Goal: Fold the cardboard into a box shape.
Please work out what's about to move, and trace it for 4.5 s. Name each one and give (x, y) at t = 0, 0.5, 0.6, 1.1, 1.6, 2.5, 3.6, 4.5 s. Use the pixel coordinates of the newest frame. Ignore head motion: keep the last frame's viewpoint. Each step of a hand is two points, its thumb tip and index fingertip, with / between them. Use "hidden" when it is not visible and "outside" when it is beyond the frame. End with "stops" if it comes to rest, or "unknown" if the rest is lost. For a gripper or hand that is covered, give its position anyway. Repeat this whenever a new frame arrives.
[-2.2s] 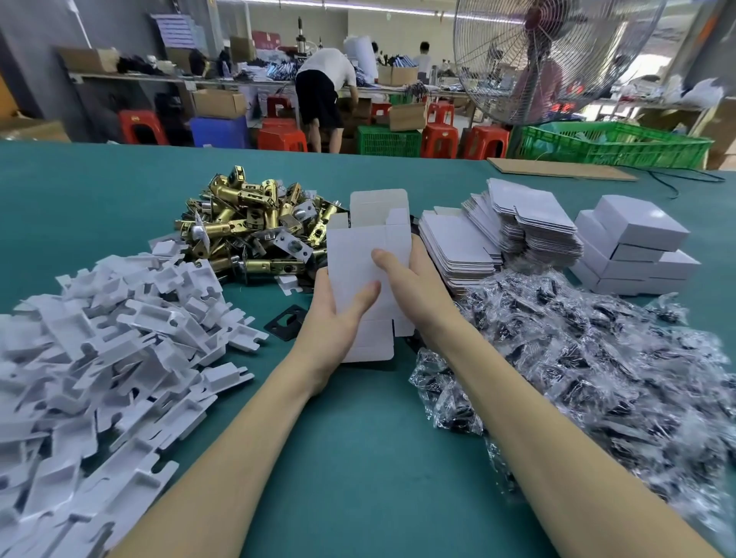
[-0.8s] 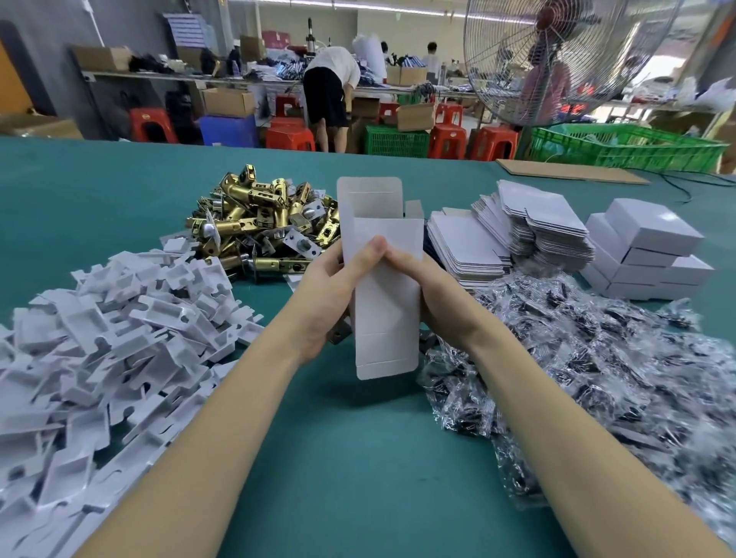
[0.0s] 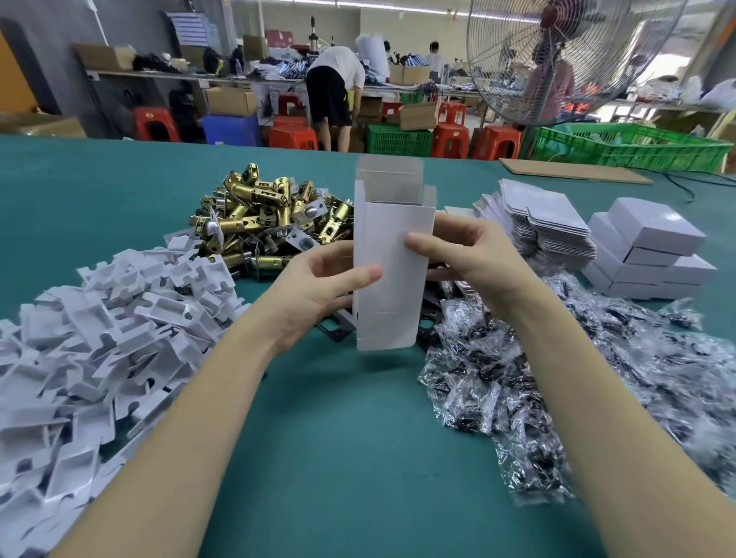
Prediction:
white cardboard box: (391, 260) (382, 256) (380, 256) (381, 261) (387, 257) (372, 265) (369, 279) (364, 296)
left hand: (382, 267)/(378, 247) (366, 262)/(369, 242) (365, 259)/(367, 240) (366, 263)/(367, 244) (318, 242)/(316, 246) (375, 294)/(371, 263) (336, 229)/(349, 204) (325, 197)/(362, 210)
right hand: (409, 236)/(403, 220) (401, 257)/(390, 244) (399, 260)/(389, 246) (397, 263)/(393, 253) (400, 260)/(401, 253) (398, 231)/(395, 192) (395, 239)/(387, 222) (381, 242)/(364, 225)

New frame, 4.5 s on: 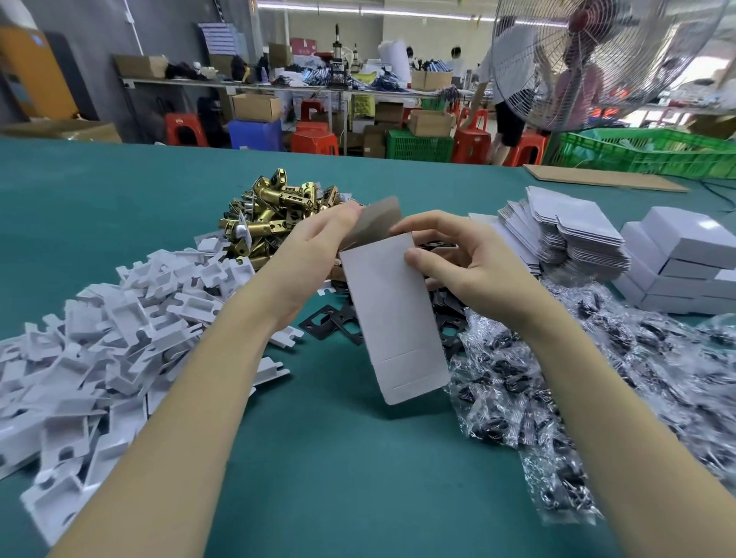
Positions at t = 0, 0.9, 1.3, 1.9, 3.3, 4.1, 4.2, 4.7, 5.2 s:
white cardboard box: (391, 303) (415, 305) (414, 303) (431, 290) (452, 295) (453, 298) (454, 297) stops
left hand: (355, 204)/(391, 216) (383, 230)/(406, 213) (388, 222)/(404, 211) (377, 216)/(394, 200) (403, 234)/(413, 225) (395, 235)/(402, 228) (397, 235)/(407, 226) (405, 240)/(416, 221) (411, 247)/(423, 213)
right hand: (409, 249)/(392, 231) (424, 251)/(417, 232) (427, 244)/(418, 231) (439, 219)/(429, 212) (430, 227)/(423, 206) (428, 231)/(417, 208) (429, 228)/(416, 206) (441, 220)/(426, 209) (447, 216)/(433, 206)

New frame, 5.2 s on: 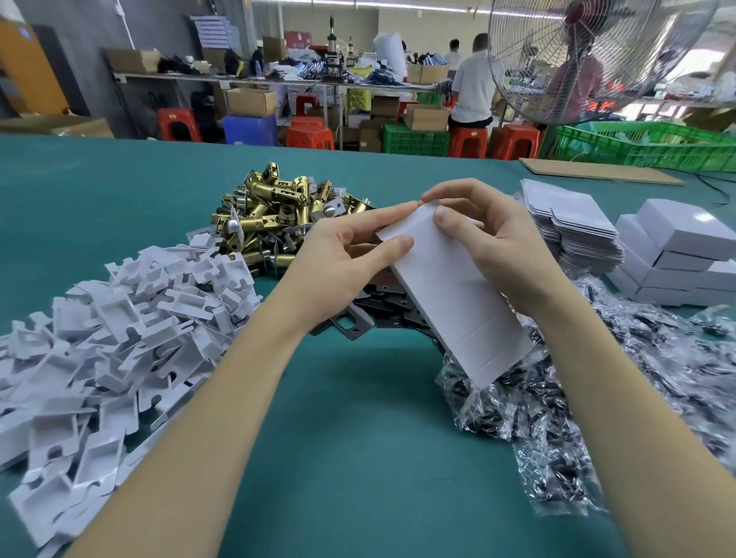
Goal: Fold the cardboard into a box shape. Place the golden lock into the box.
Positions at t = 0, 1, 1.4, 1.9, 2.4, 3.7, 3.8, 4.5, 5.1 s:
white cardboard box: (451, 290) (439, 301) (411, 282) (391, 264) (390, 261) (370, 256) (369, 258) (410, 200) (413, 249)
left hand: (403, 241)/(415, 206) (389, 240)/(398, 229) (418, 241)/(390, 219) (421, 287)/(396, 216) (419, 287)/(390, 214) (408, 259)/(364, 208) (408, 263)/(365, 206) (367, 229)/(350, 212) (440, 305)/(378, 252)
right hand: (439, 208)/(425, 199) (433, 217)/(411, 218) (435, 208)/(422, 200) (413, 217)/(406, 208) (410, 219)/(405, 208) (398, 219)/(386, 198) (400, 224)/(385, 206) (416, 260)/(408, 233) (404, 250)/(402, 231)

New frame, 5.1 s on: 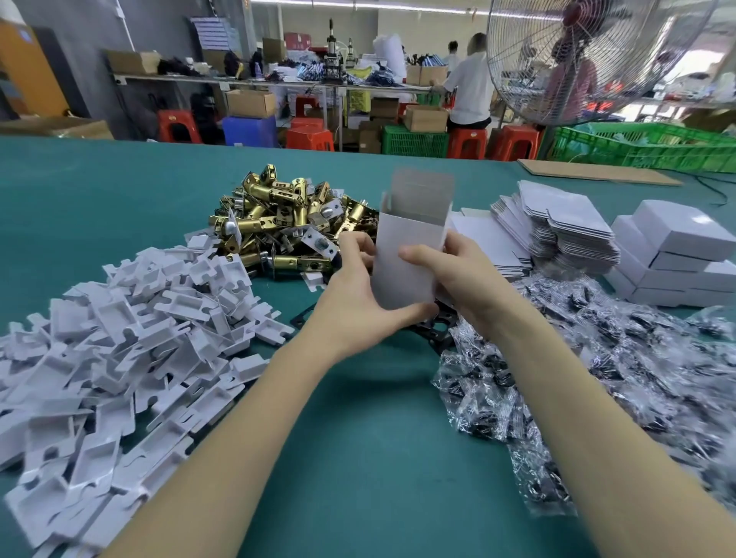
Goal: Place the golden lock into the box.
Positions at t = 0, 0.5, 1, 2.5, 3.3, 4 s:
white cardboard box: (409, 251) (398, 288) (397, 288) (393, 286) (410, 287) (402, 294)
golden lock latch: (307, 239) (307, 239) hidden (331, 212) (352, 282) (346, 302)
left hand: (436, 306)/(375, 253) (392, 330)/(381, 284) (356, 233)/(336, 239) (324, 205)/(325, 202) (355, 262)/(339, 263) (350, 296)/(349, 288)
right hand: (400, 251)/(399, 233) (393, 291)/(386, 258) (391, 294)/(393, 256) (391, 287)/(390, 258) (411, 286)/(407, 261) (401, 291)/(397, 271)

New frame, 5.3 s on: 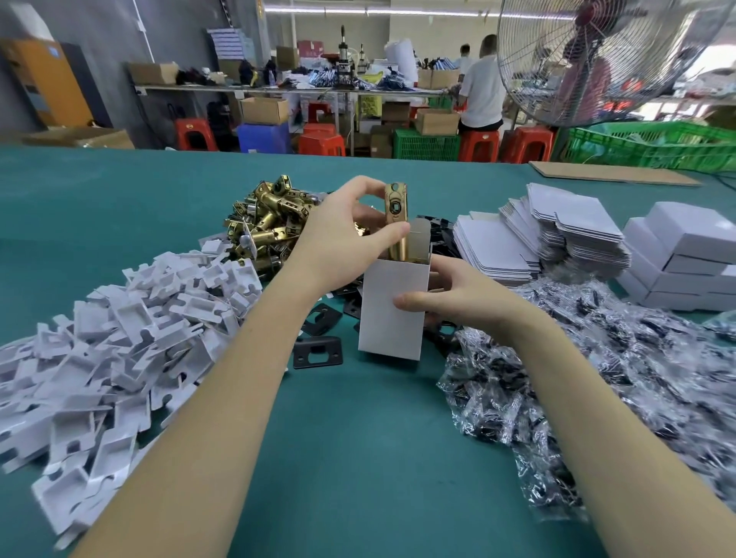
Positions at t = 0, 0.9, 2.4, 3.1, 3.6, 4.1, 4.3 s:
golden lock latch: (397, 223) (386, 213) (392, 203) (401, 220) (405, 236) hidden hidden
left hand: (407, 223)/(393, 195) (395, 203)/(374, 185) (385, 191)/(387, 178) (402, 205)/(393, 184) (409, 228)/(402, 207) (401, 227)/(398, 219) (376, 217)/(371, 225)

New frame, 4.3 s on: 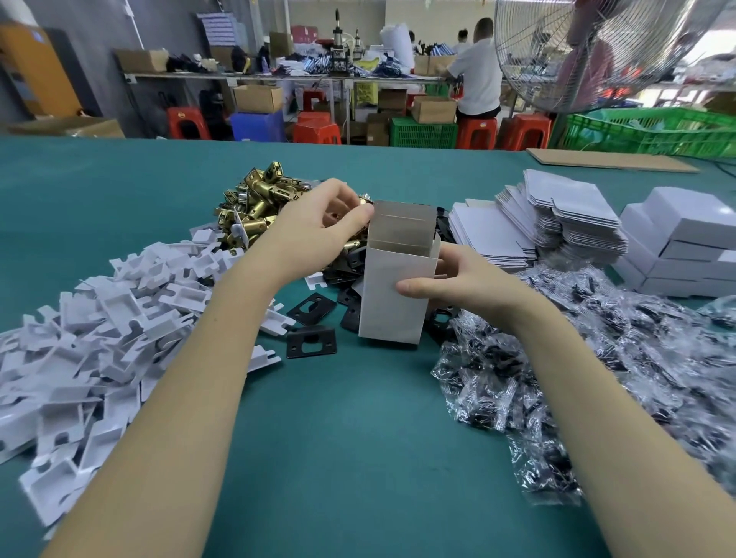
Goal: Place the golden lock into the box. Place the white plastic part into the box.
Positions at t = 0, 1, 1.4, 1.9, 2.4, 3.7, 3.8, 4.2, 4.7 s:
left hand: (370, 203)/(364, 213) (414, 317)/(391, 272) (407, 323)/(383, 276) (405, 328)/(389, 274) (409, 321)/(386, 268) (343, 293)/(319, 278) (346, 295)/(320, 273) (347, 290)/(324, 267) (316, 271)/(312, 266)
right hand: (398, 285)/(391, 254) (408, 278)/(402, 249) (403, 302)/(390, 278) (441, 320)/(417, 295) (412, 314)/(399, 296) (389, 320)/(384, 304) stops

